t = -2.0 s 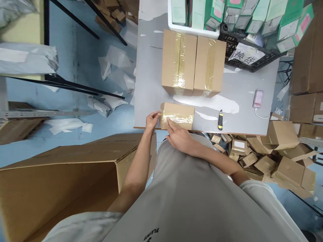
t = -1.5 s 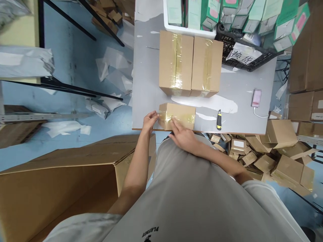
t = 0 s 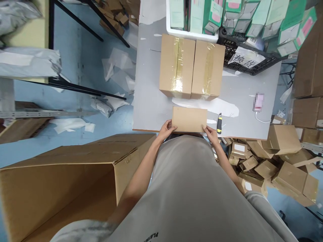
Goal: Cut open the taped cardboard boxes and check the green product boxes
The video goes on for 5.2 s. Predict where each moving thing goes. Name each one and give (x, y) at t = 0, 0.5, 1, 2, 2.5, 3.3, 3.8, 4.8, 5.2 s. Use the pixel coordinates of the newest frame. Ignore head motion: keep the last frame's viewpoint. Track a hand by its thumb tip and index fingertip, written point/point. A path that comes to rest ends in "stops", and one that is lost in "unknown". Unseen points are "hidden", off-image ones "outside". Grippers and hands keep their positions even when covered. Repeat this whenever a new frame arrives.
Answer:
small taped cardboard box: (189, 120) (184, 118) (184, 117) (184, 117) (184, 117) (179, 123) (172, 125) (174, 125) (178, 125)
large cardboard box with shiny yellow tape: (177, 66) (177, 66) (177, 66) (199, 73) (201, 69) stops
large taped cardboard box: (208, 69) (208, 69) (208, 69) (229, 78) (230, 73) stops
black and yellow utility knife: (220, 124) (220, 124) (220, 124) (220, 124) (220, 120) (198, 124) (159, 128) (155, 128) (199, 129)
left hand: (178, 125)/(175, 120) (166, 112)/(166, 122) (166, 92)/(165, 94) (191, 88)/(185, 79) (169, 114)/(159, 107) (168, 125)/(163, 111) (163, 129)/(167, 120) stops
right hand: (204, 126)/(201, 125) (199, 120)/(199, 122) (210, 92)/(210, 93) (227, 99)/(229, 95) (215, 120)/(217, 119) (203, 125)/(202, 123) (172, 127)/(173, 122) (171, 126)/(171, 125) (201, 128)/(202, 127)

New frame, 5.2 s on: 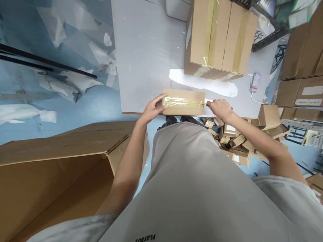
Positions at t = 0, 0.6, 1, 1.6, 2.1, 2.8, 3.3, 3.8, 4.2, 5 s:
small taped cardboard box: (184, 102) (185, 102) (181, 103) (189, 98) (194, 99) (194, 99) (194, 101) (193, 100) (193, 99) (195, 97)
black and yellow utility knife: (212, 105) (217, 104) (218, 104) (221, 100) (216, 98) (181, 104) (177, 107) (179, 108) (209, 107) (219, 102)
left hand: (169, 107)/(168, 96) (175, 94)/(169, 97) (169, 92)/(161, 97) (167, 90)/(164, 95) (177, 87)/(177, 84) (181, 92)/(181, 87) (179, 93)/(180, 88) (180, 90)/(180, 86) (181, 89)/(181, 81) (207, 101)/(209, 98)
right hand: (208, 105)/(207, 106) (212, 106)/(207, 104) (210, 105)/(208, 105) (209, 99)/(209, 102) (210, 98)/(211, 102) (181, 108)/(183, 98) (181, 114)/(183, 105) (184, 117)/(182, 109) (205, 112)/(206, 103) (213, 106)/(211, 98)

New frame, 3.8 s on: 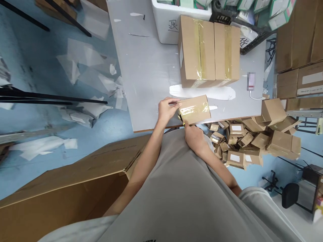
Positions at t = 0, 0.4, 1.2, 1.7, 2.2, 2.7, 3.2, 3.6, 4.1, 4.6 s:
small taped cardboard box: (194, 110) (194, 110) (195, 108) (195, 109) (196, 109) (196, 110) (185, 113) (189, 112) stops
black and yellow utility knife: (183, 122) (207, 117) (212, 110) (212, 111) (212, 110) (213, 117) (208, 113) (210, 108) (186, 116) (181, 115)
left hand: (181, 104)/(180, 101) (182, 104)/(180, 97) (207, 109)/(209, 106) (207, 110)/(209, 107) (208, 110)/(209, 107) (207, 111)/(210, 108) (183, 117)/(185, 106) (170, 117)/(170, 109) (175, 118)/(175, 111) (175, 119)/(175, 111)
right hand: (189, 128)/(186, 121) (207, 120)/(206, 111) (213, 112)/(210, 105) (214, 116)/(212, 109) (215, 117)/(212, 112) (216, 123)/(214, 117) (205, 106)/(202, 109) (208, 110)/(206, 112) (186, 118)/(183, 113) (186, 116)/(180, 114)

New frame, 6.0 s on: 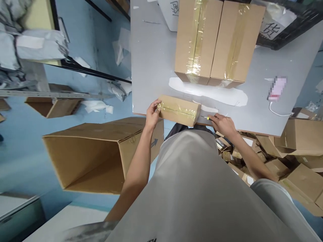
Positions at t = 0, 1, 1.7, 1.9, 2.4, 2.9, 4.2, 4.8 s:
black and yellow utility knife: (210, 119) (204, 110) (166, 118) (164, 118) (162, 120) (167, 124) (199, 119) (223, 108)
right hand: (211, 120)/(208, 117) (196, 109)/(201, 110) (164, 123)/(171, 114) (162, 123)/(169, 114) (164, 131)/(168, 122) (170, 134)/(173, 124) (200, 130)/(202, 120) (220, 114)/(226, 108)

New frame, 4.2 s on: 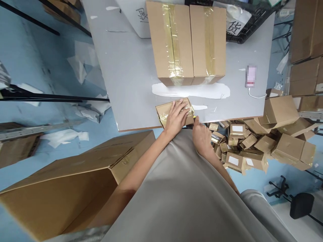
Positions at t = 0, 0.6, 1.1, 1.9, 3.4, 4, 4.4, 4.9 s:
small taped cardboard box: (175, 113) (175, 112) (176, 113) (176, 112) (177, 112) (183, 106) (181, 107) (180, 106)
black and yellow utility knife: (194, 117) (212, 102) (214, 107) stops
left hand: (187, 113)/(191, 110) (185, 112)/(188, 108) (159, 121)/(158, 113) (158, 118)/(159, 110) (167, 110)/(168, 112) (166, 107)/(164, 104) (159, 109)/(158, 106) (165, 110)/(163, 101)
right hand: (198, 126)/(197, 117) (211, 108)/(215, 101) (194, 112)/(192, 104) (197, 109)/(192, 105) (193, 107)/(193, 103) (205, 102)/(202, 102) (203, 102)/(201, 103) (195, 104)/(197, 99)

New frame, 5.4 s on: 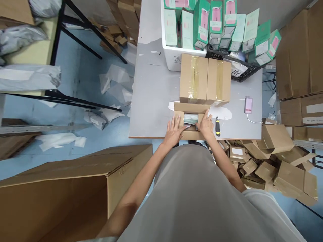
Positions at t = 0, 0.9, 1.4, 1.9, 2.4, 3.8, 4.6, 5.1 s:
small taped cardboard box: (191, 122) (196, 124) (199, 122) (195, 124) stops
crumpled white packing wrap: (191, 119) (194, 119) (194, 119) (198, 120) (207, 124) hidden hidden hidden
green product box with pink picture: hidden hidden hidden (184, 118) (194, 119) (194, 124) (193, 117) (188, 106)
left hand: (182, 135)/(187, 126) (191, 123)/(193, 119) (188, 119)/(190, 119) (192, 124)/(193, 120) (191, 120)/(192, 116) (192, 129)/(192, 117) (193, 117)/(191, 112) (174, 96)/(176, 92)
right hand: (196, 121)/(207, 109) (213, 123)/(212, 119) (214, 122)/(212, 118) (205, 124)/(204, 123) (215, 127)/(211, 125) (198, 113)/(194, 106) (201, 106)/(200, 94) (197, 122)/(193, 113)

